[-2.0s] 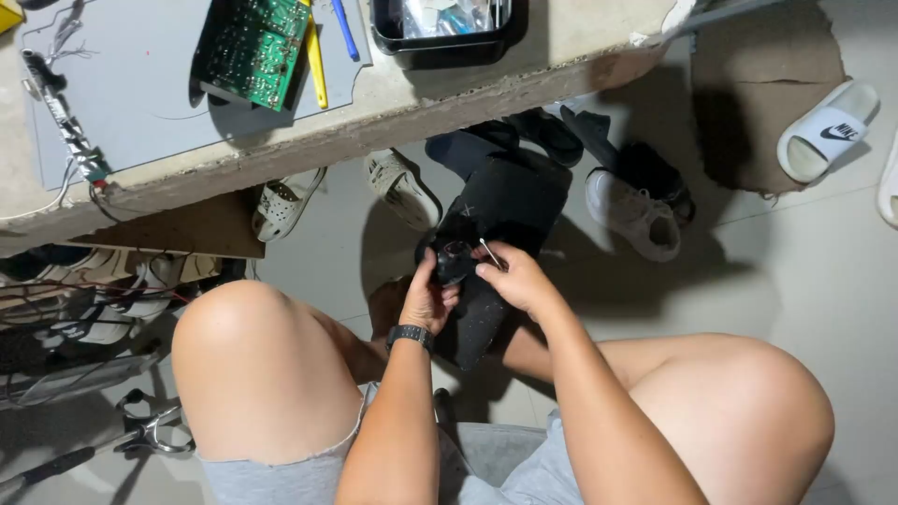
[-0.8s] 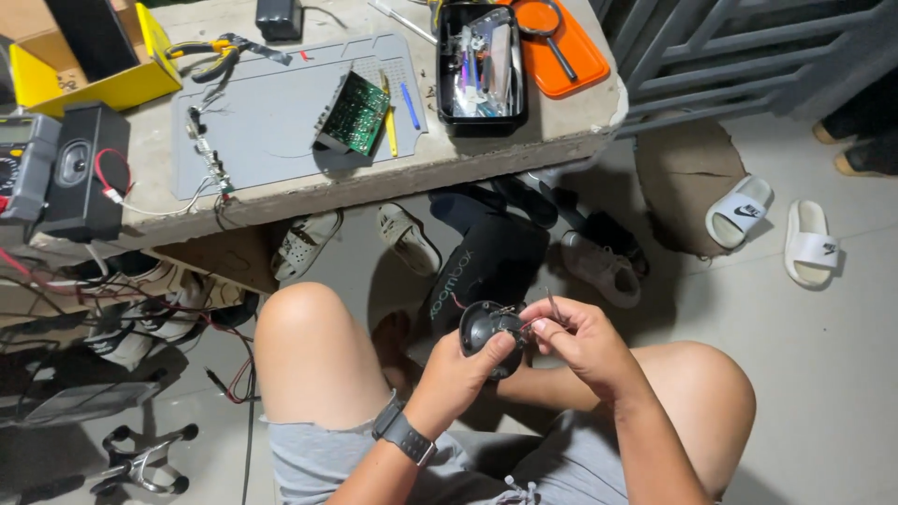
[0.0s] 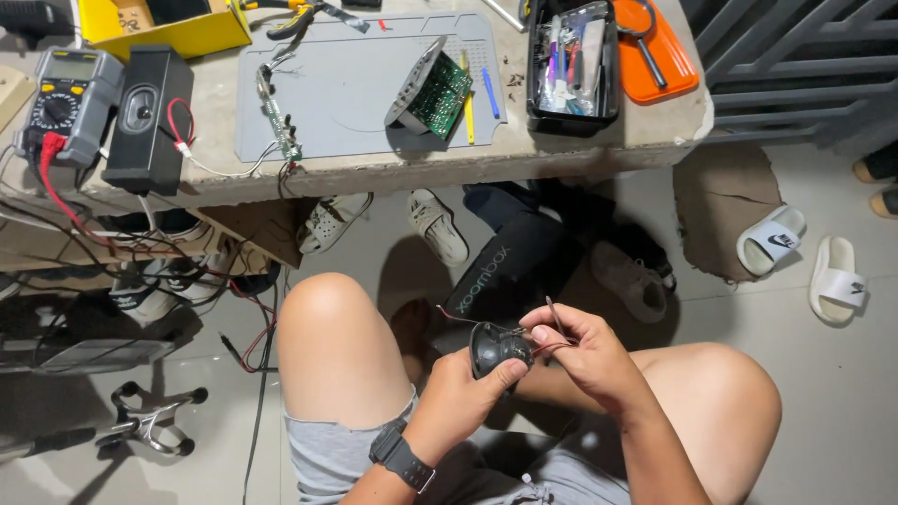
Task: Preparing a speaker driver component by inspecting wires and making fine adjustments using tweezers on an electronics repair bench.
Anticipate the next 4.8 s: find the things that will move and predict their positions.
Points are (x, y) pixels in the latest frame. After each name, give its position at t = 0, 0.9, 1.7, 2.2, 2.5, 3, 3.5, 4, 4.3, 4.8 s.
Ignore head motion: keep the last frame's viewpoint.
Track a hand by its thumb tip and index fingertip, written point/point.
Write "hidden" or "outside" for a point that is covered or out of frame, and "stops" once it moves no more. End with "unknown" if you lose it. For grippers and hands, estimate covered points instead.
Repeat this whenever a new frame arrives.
round black speaker driver with wires: (498, 351) (492, 346) (463, 283) (457, 234) (449, 216) (466, 212) (470, 211) (472, 188) stops
slim black-handled screwdriver: (556, 318) (554, 312) (623, 215) (573, 158) (569, 114) outside outside outside (548, 129) (522, 169)
left hand: (523, 362)/(511, 374) (511, 367)/(508, 357) (442, 293)/(483, 287) (431, 231)/(469, 233) (421, 212)/(464, 216) (435, 209)/(484, 218) (442, 203)/(493, 213) (444, 177)/(490, 193) (448, 179)/(494, 193) (441, 182)/(480, 207)
right hand: (532, 330)/(523, 328) (525, 319)/(519, 325) (596, 212)/(571, 218) (555, 137)/(546, 164) (542, 95)/(549, 108) outside outside outside (517, 138)/(506, 136) (497, 176)/(494, 152)

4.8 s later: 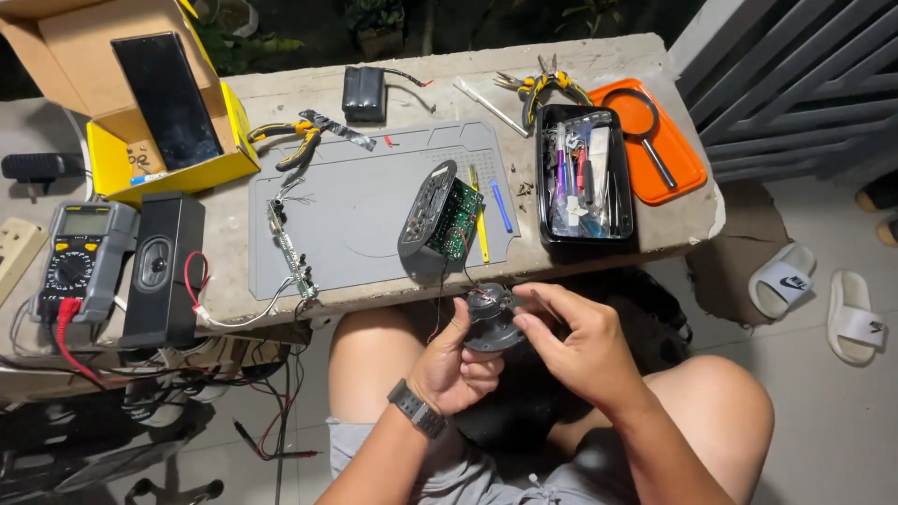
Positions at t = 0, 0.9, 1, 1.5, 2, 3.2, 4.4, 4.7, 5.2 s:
round black speaker driver with wires: (492, 317) (503, 341) (500, 346) (502, 355) (509, 360) (501, 356) (503, 360) (498, 349) (499, 358)
slim black-handled screwdriver: (544, 311) (548, 321) (543, 325) (567, 322) (570, 314) (555, 327) (543, 350) (556, 331) (554, 329)
left hand: (459, 301)/(500, 326) (482, 330)/(500, 293) (481, 333)/(496, 299) (513, 353)/(501, 313) (516, 357)/(507, 318) (484, 349)/(520, 344) (495, 348)/(521, 353) (474, 314)/(522, 361) (470, 329)/(525, 365)
right hand: (520, 318)/(515, 294) (532, 332)/(517, 317) (533, 337)/(514, 323) (525, 339)/(524, 316) (533, 332)/(530, 305) (528, 338)/(519, 326) (526, 347)/(520, 349) (533, 337)/(523, 334) (532, 345)/(523, 331)

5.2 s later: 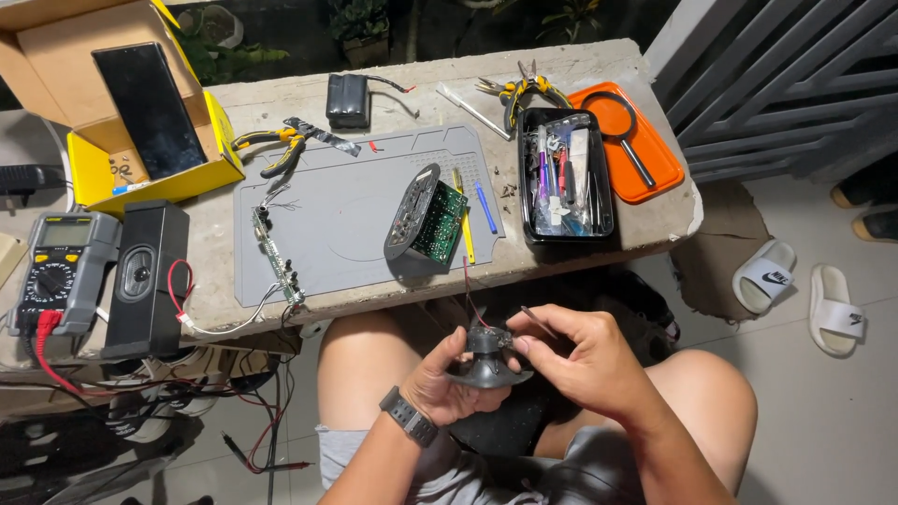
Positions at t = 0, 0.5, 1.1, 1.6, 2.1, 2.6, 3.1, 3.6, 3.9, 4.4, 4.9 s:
round black speaker driver with wires: (488, 356) (496, 374) (506, 371) (506, 350) (498, 349) (496, 347) (482, 336) (449, 322) (434, 318) (382, 306) (389, 292)
slim black-handled screwdriver: (542, 325) (541, 352) (564, 329) (558, 324) (536, 325) (534, 327) (537, 309) (431, 193) (423, 178) (366, 138) (460, 345)
control panel with green circuit board: (427, 219) (427, 219) (427, 219) (427, 219) (427, 219) (427, 219) (427, 219) (414, 229) (408, 228) (353, 192) (356, 188)
left hand: (459, 329)/(514, 363) (471, 354)/(520, 365) (483, 377)/(522, 348) (501, 381)/(529, 330) (505, 385)/(535, 322) (507, 385)/(522, 316) (473, 371)/(478, 301) (451, 359)/(450, 297) (432, 349)/(433, 302) (360, 330)/(409, 304) (369, 319)/(422, 296)
right hand: (520, 342)/(511, 328) (521, 365)/(515, 357) (530, 346)/(524, 335) (533, 344)/(520, 331) (524, 349)/(501, 327) (520, 353)/(500, 321) (507, 314)/(491, 314) (405, 260)/(403, 171) (413, 255)/(413, 195) (346, 215)/(350, 149) (437, 338)/(431, 315)

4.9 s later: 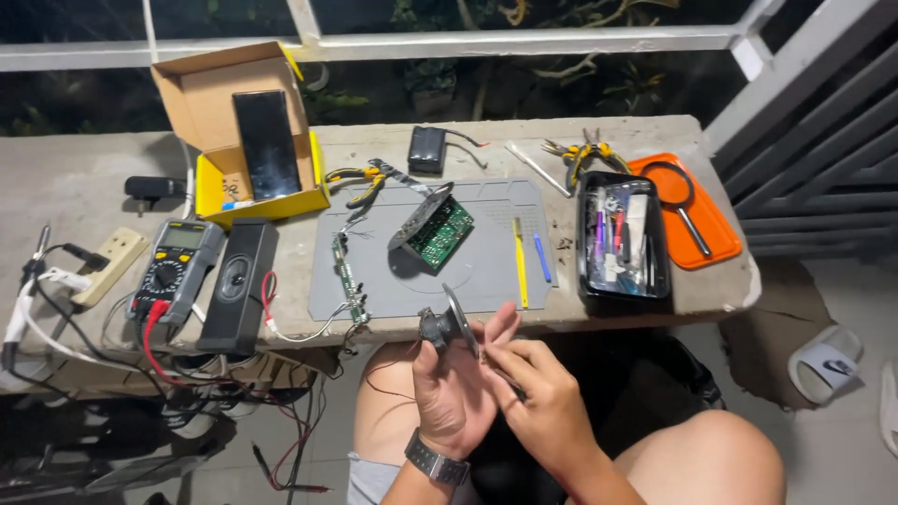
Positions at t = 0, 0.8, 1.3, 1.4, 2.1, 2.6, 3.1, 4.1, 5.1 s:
round black speaker driver with wires: (450, 323) (508, 197) (500, 175) (478, 175) (453, 313) (457, 337) (488, 344) (492, 288) (487, 269)
slim black-handled screwdriver: (508, 382) (546, 250) (578, 197) (575, 196) (544, 207) (547, 200) (537, 175) (535, 191) (535, 191)
left hand: (429, 344)/(479, 330) (485, 212)/(517, 196) (476, 179)/(512, 180) (458, 184)/(501, 181) (414, 314)/(502, 300) (419, 331)/(503, 321) (461, 353)/(507, 316) (506, 315)/(483, 251) (500, 289)/(480, 237)
right hand: (487, 372)/(483, 349) (531, 262)/(536, 252) (568, 222)/(570, 218) (570, 223)/(571, 222) (564, 219)/(564, 221) (572, 215)/(564, 223) (548, 178)/(540, 177) (696, 243)/(687, 237) (632, 268)/(645, 246)

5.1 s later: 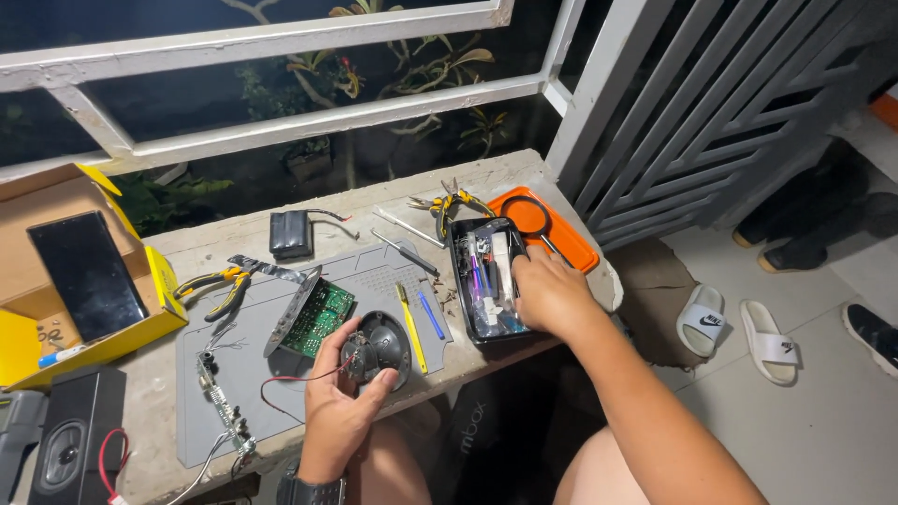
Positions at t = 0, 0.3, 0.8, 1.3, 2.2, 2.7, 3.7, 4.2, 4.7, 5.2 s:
right hand: (516, 305)/(522, 281) (510, 317)/(518, 279) (531, 296)/(522, 294) (521, 295)/(530, 261) (527, 300)/(529, 286) (512, 300)/(531, 271) (517, 307)/(523, 299) (515, 298)/(529, 286) (526, 270)/(524, 284) (502, 284)/(532, 261)

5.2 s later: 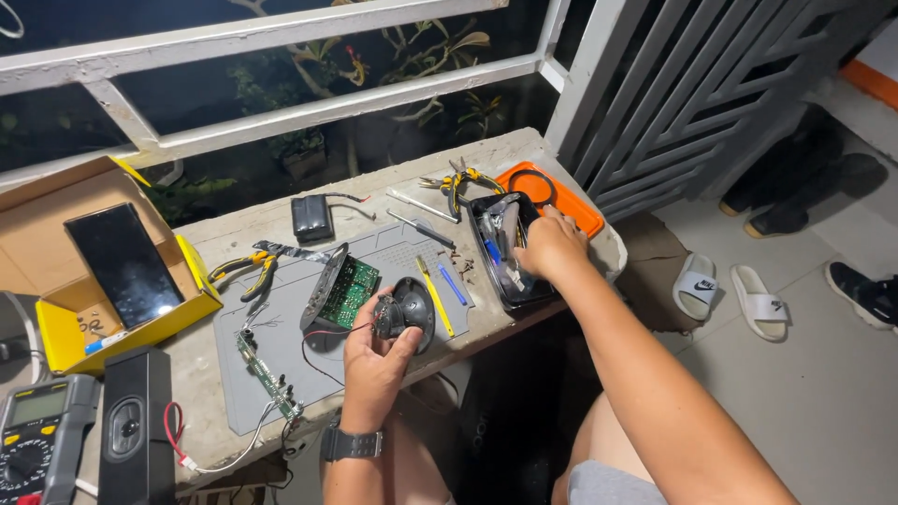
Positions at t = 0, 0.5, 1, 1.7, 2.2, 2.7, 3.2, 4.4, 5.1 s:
metal tweezers: hidden hidden (519, 227) (487, 301) (443, 336) (439, 343) (425, 332) (437, 319) (432, 325)
left hand: (417, 330)/(393, 289) (414, 328)/(392, 289) (414, 330)/(392, 289) (430, 344)/(388, 282) (427, 350)/(391, 286) stops
right hand: (514, 251)/(540, 229) (525, 254)/(542, 227) (526, 252)/(538, 241) (472, 314)/(472, 301) (433, 343)/(447, 341) (427, 342)/(441, 351) (433, 342)/(440, 349) (431, 325)/(444, 324) (430, 329)/(439, 334)

